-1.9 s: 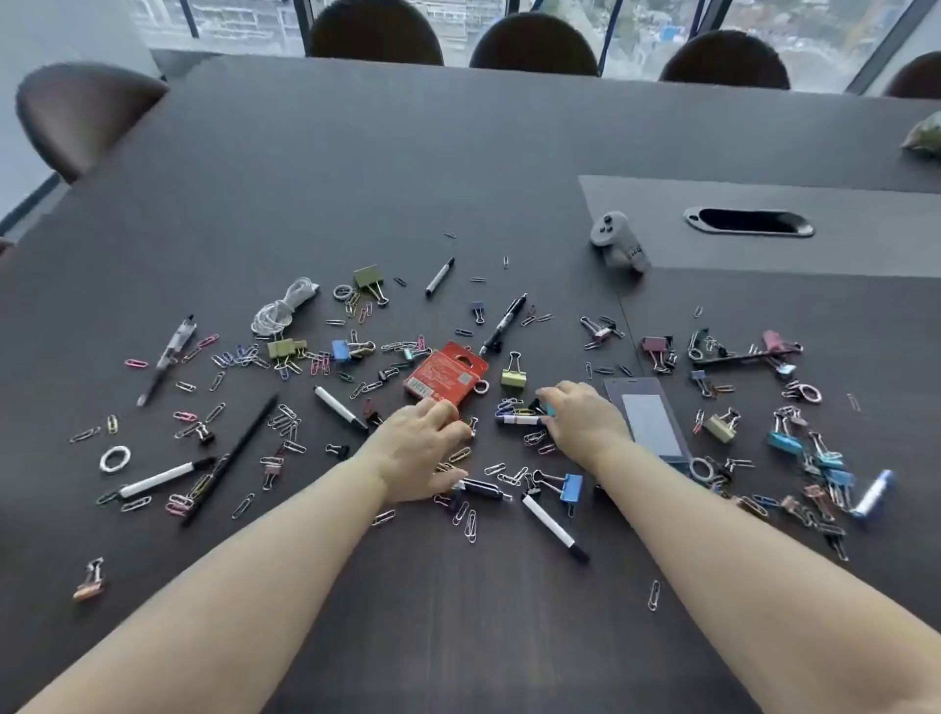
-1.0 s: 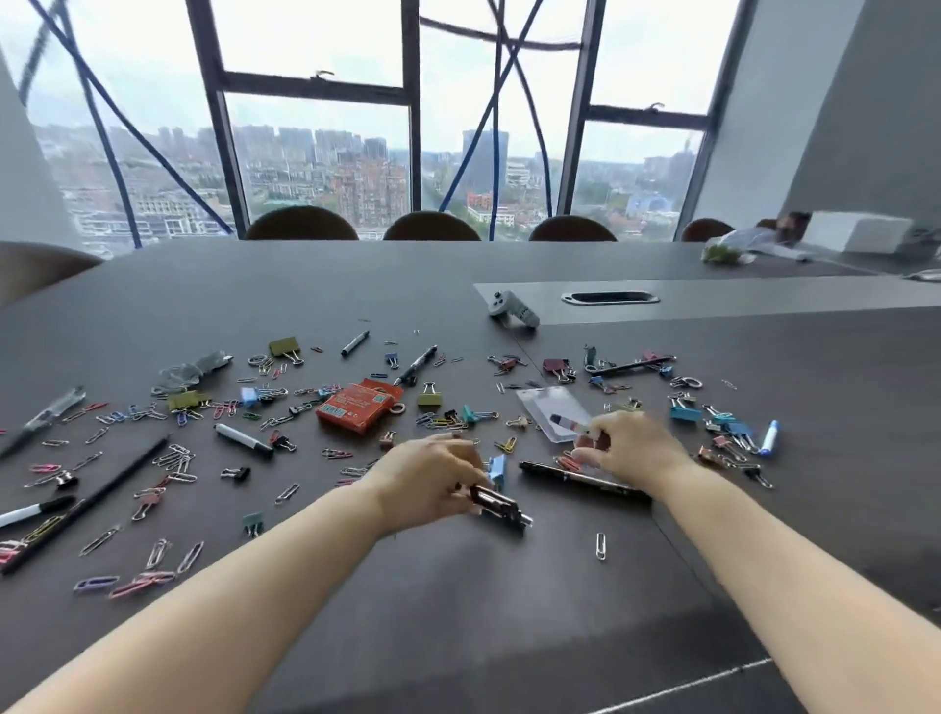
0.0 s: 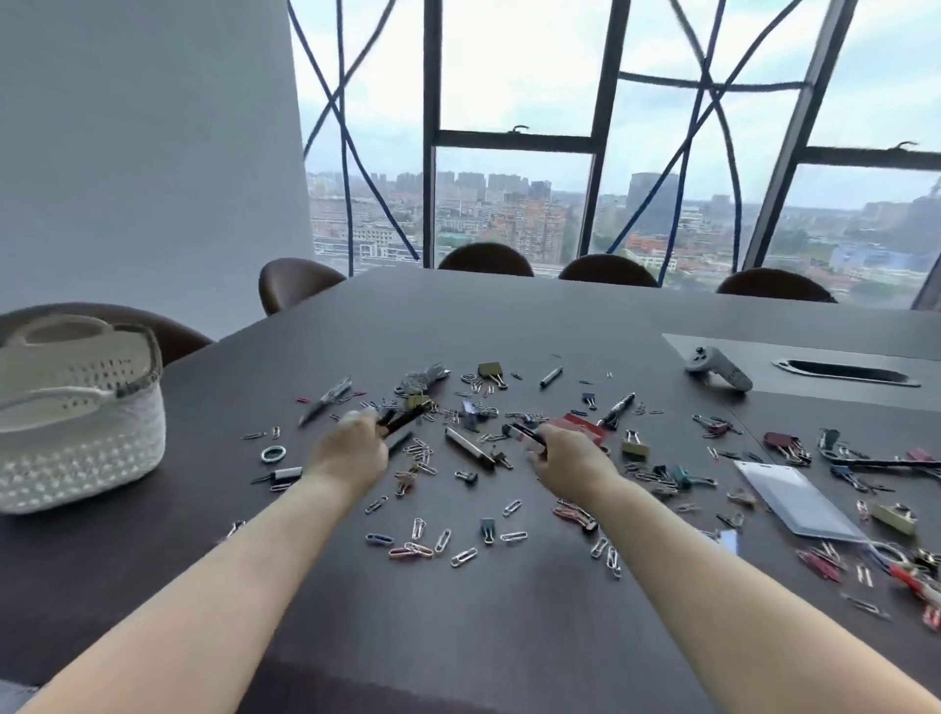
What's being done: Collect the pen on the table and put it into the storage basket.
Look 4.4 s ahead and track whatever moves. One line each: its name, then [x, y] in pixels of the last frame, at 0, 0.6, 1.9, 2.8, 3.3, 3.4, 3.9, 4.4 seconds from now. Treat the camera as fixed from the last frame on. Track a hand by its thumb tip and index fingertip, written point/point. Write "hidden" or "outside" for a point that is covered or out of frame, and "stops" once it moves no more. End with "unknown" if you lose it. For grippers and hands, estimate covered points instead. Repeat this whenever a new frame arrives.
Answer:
bunch of mostly black pens: [397, 420] [392, 434] [340, 381] [415, 356] [550, 358] [555, 352] [565, 365] [600, 358]
bunch of white, black and blue pens: [529, 434] [451, 421] [451, 419] [495, 398] [628, 383] [625, 381] [624, 380] [688, 377]
left hand: [371, 433]/[368, 428] [378, 443]/[367, 445] [329, 398]/[322, 398] [413, 379]/[407, 383] [546, 386]/[543, 384] [550, 375]/[544, 375] [566, 376]/[545, 383] [597, 382]/[598, 376]
right hand: [535, 451]/[540, 440] [461, 423]/[474, 410] [443, 430]/[462, 431] [487, 408]/[508, 414] [628, 404]/[636, 405] [616, 400]/[633, 403] [617, 401]/[633, 406] [671, 394]/[688, 403]

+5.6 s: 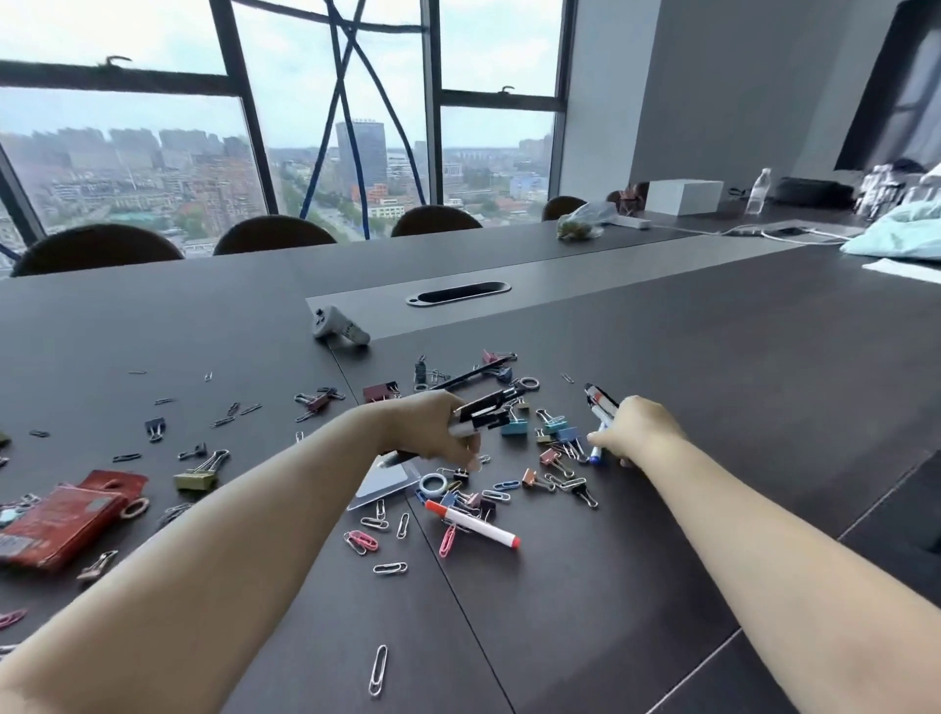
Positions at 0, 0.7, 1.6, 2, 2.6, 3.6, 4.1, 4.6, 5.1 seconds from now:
bunch of mostly black pens: [479, 411] [481, 475] [488, 354] [482, 355] [486, 340] hidden hidden hidden hidden
bunch of white, black and blue pens: [603, 406] [568, 412] [561, 374] [553, 379] [553, 375] outside hidden hidden hidden
left hand: [473, 468]/[470, 452] [476, 523]/[465, 501] [480, 376]/[468, 366] [467, 372]/[461, 365] [480, 368]/[477, 364] unknown
right hand: [599, 438]/[615, 441] [546, 439]/[558, 427] [550, 379]/[565, 372] [545, 384]/[563, 385] [539, 383]/[557, 384] outside unknown

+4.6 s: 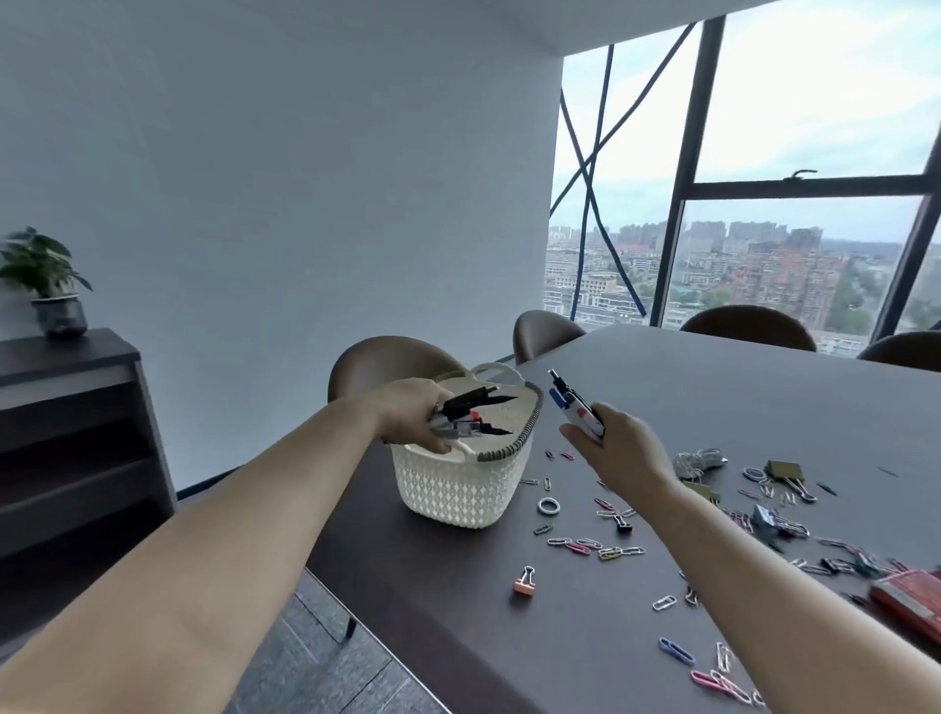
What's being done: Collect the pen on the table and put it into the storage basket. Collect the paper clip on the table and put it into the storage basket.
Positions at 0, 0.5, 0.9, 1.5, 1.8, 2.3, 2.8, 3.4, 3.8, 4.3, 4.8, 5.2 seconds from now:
bunch of mostly black pens: [466, 414] [432, 388] [538, 431] hidden hidden hidden hidden hidden hidden hidden hidden hidden
bunch of white, black and blue pens: [576, 408] [597, 414] [648, 395] [527, 393] [479, 419] hidden hidden hidden hidden hidden hidden hidden
white woven storage basket: [465, 459] [497, 492] [502, 493] [493, 492] [482, 472] [447, 452] [449, 444] stops
handful of paper clips and binder clips: hidden hidden hidden hidden hidden hidden [609, 547] outside [860, 668] [833, 586] [846, 600] [846, 605]
left hand: [449, 450]/[452, 434] [430, 429]/[415, 420] [533, 462]/[510, 428] [488, 518]/[463, 499] [436, 487]/[406, 476] [414, 466]/[380, 457] [592, 614]/[561, 523] outside/[829, 652] outside/[903, 631] [902, 637]/[837, 553] [888, 624]/[847, 594] [877, 601]/[836, 593]
right hand: [564, 422]/[593, 440] [583, 434]/[609, 448] [628, 413]/[656, 429] [515, 412]/[542, 418] [469, 439]/[492, 430] [472, 422]/[481, 435] [664, 557]/[663, 523] outside outside outside outside outside

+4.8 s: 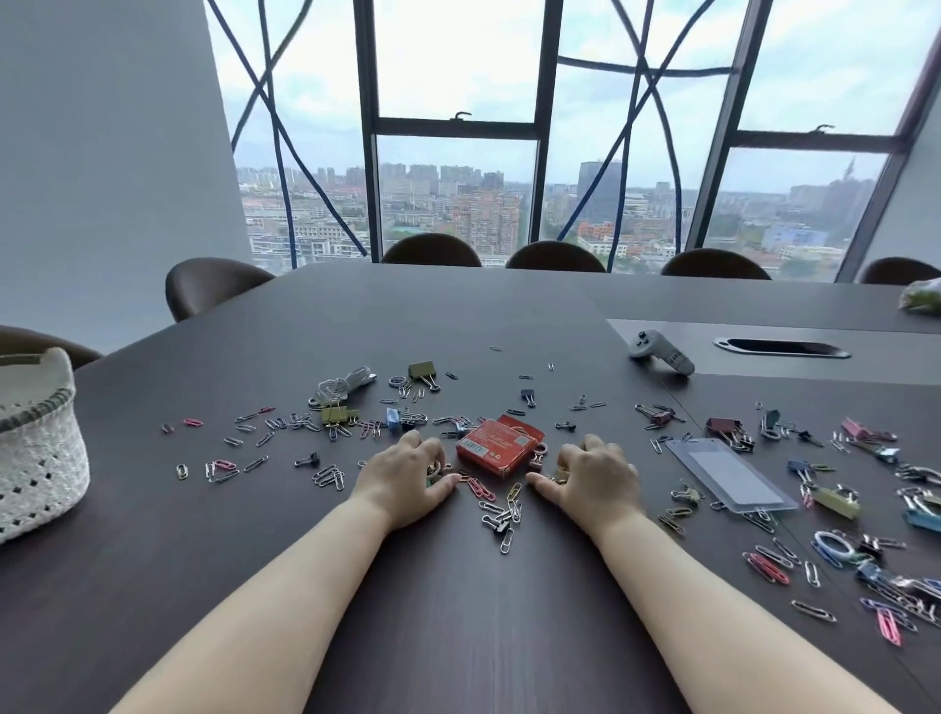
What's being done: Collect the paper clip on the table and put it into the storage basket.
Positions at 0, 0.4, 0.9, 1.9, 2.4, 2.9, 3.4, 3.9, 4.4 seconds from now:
handful of paper clips and binder clips: [429, 468] [426, 473] [251, 431] outside hidden hidden hidden hidden hidden
handful of colored clips: [568, 471] [559, 479] [431, 432] outside hidden hidden hidden hidden hidden
handful of paper clips: hidden hidden hidden hidden hidden hidden hidden [372, 507] [454, 480]
left hand: [459, 473]/[439, 461] [448, 459]/[428, 465] [287, 415]/[267, 444] outside outside outside [157, 537]/[127, 491] [401, 537]/[367, 477] [504, 492]/[448, 423]
right hand: [529, 470]/[564, 465] [518, 476]/[554, 473] [384, 440]/[414, 453] outside outside outside [308, 467]/[252, 471] [504, 524]/[485, 511] [509, 540]/[570, 453]

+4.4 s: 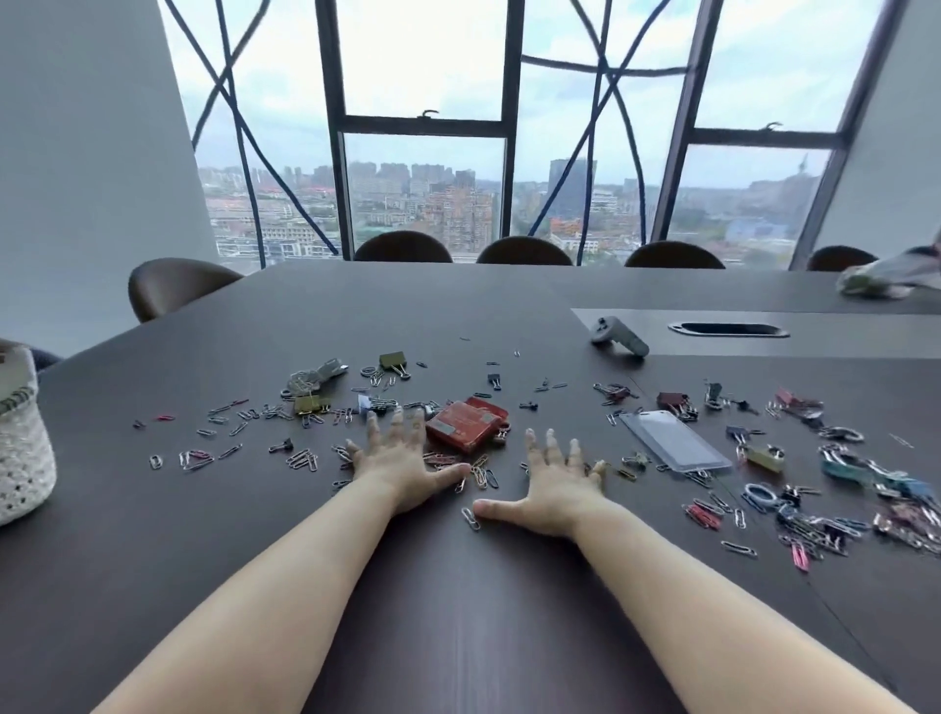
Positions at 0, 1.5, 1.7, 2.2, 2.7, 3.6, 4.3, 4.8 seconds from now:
handful of paper clips: [423, 458] [400, 432] [397, 431] [171, 362] outside hidden hidden hidden
handful of paper clips: [551, 464] [504, 420] [504, 422] [292, 356] [54, 346] outside hidden hidden
left hand: [469, 466]/[416, 406] [413, 425]/[394, 415] [413, 424]/[397, 420] [171, 349]/[158, 370] outside outside [325, 507]/[307, 459] [514, 548]/[491, 470]
right hand: [474, 507]/[531, 428] [484, 415]/[496, 417] [486, 415]/[501, 410] [267, 349]/[288, 365] [5, 340]/[38, 362] outside [413, 455]/[409, 438] [643, 504]/[652, 477]

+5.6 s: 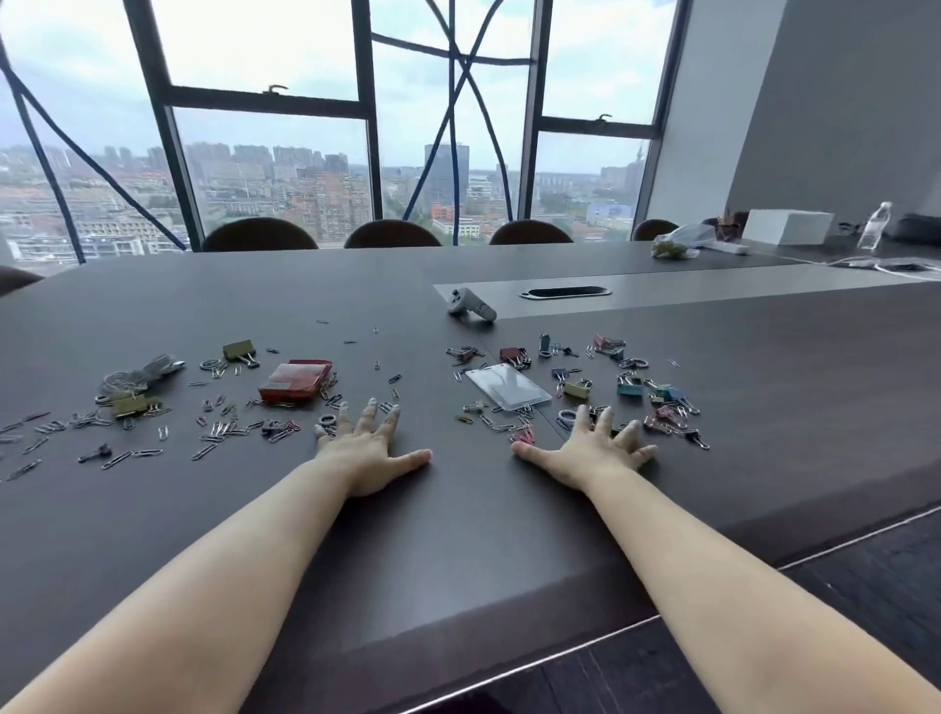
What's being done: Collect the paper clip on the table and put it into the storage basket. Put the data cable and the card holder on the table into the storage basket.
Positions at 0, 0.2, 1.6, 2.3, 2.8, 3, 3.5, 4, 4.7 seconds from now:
handful of clips with yellow binder clip: [576, 393] [582, 399] [569, 408] [383, 376] outside outside hidden hidden hidden
left hand: [430, 454]/[397, 403] [451, 437]/[424, 387] [445, 404]/[425, 409] [217, 383]/[192, 429] outside outside outside outside [157, 384]/[152, 360]
right hand: [512, 443]/[587, 403] [509, 423]/[578, 380] [559, 402]/[555, 396] [323, 375]/[356, 395] outside outside outside outside [289, 390]/[308, 361]

